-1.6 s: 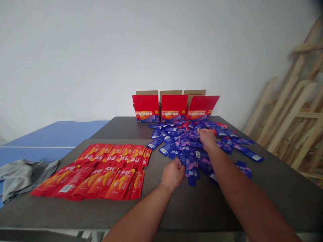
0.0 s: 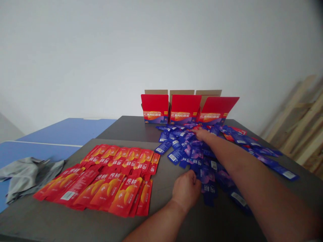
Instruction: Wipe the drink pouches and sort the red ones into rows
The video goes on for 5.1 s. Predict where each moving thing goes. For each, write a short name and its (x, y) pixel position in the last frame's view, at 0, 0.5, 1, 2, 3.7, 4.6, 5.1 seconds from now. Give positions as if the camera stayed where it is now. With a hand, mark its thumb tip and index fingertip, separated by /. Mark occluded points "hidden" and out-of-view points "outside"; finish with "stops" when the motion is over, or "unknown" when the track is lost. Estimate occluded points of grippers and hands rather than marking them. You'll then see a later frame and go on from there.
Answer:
red drink pouch: (201, 128) (203, 127) (197, 144) (180, 158) hidden hidden hidden
left hand: (194, 182)/(194, 185) (194, 182)/(195, 184) (188, 167)/(188, 172) (182, 160)/(169, 149) unknown

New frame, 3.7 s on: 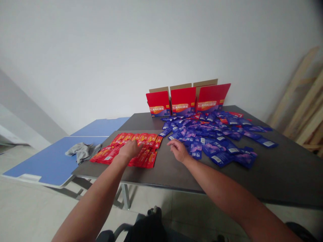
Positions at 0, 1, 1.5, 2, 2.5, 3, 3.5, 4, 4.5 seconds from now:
red drink pouch: hidden hidden (203, 119) (203, 118) (194, 116) (178, 142) (179, 143) (179, 144) (179, 140)
red drink pouch: (234, 122) (234, 122) (234, 122) (234, 122) (234, 122) (234, 122) (234, 122) (223, 121) (205, 113)
right hand: (172, 147)/(168, 146) (192, 134)/(193, 132) (203, 123)/(203, 121) (203, 123)/(206, 122) (195, 113)/(197, 118) (188, 135)/(191, 140) (221, 121)/(227, 121) (220, 123)/(223, 121) (202, 113)/(202, 112)

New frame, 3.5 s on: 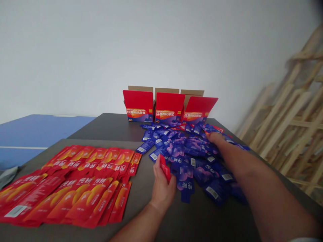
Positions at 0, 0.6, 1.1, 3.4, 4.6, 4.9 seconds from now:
red drink pouch: (165, 169) (166, 170) (165, 164) hidden (39, 177) hidden
red drink pouch: (207, 134) (206, 135) (196, 127) (165, 149) (164, 150) (161, 151)
right hand: (205, 135)/(210, 135) (204, 137)/(207, 135) (193, 128)/(193, 126) (162, 161)/(161, 154) (159, 164)/(159, 156) (158, 165)/(156, 159)

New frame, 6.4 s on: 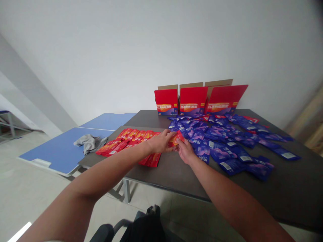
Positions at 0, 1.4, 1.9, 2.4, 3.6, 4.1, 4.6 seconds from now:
red drink pouch: hidden hidden hidden hidden hidden (205, 116) (207, 126)
right hand: (176, 139)/(176, 139) (172, 146)/(169, 150) (177, 142)/(178, 149) (187, 139)/(187, 142) unknown

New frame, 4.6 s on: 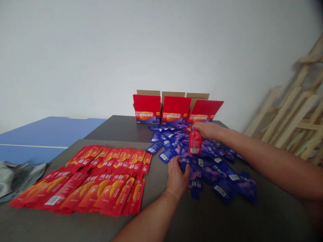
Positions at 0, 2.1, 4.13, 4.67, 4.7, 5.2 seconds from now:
red drink pouch: (195, 142) hidden (142, 142) (98, 150) (95, 153) (79, 168)
red drink pouch: hidden (183, 146) (178, 150) stops
right hand: (195, 133)/(192, 132) (187, 156)/(186, 152) (179, 154)/(182, 152) stops

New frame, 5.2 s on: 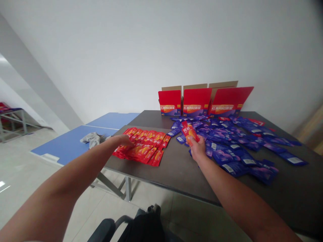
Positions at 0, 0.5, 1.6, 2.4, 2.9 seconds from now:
red drink pouch: (189, 133) (189, 133) (176, 146) (139, 132) hidden
right hand: (190, 136)/(195, 136) (190, 136)/(194, 136) (181, 142)/(183, 137) (184, 141)/(183, 139) (183, 142)/(183, 140)

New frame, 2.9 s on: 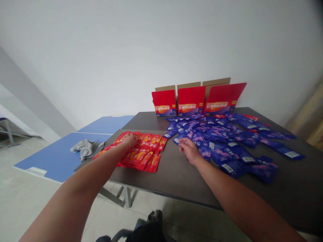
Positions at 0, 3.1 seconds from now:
right hand: (180, 144)/(180, 142) (194, 112)/(196, 111)

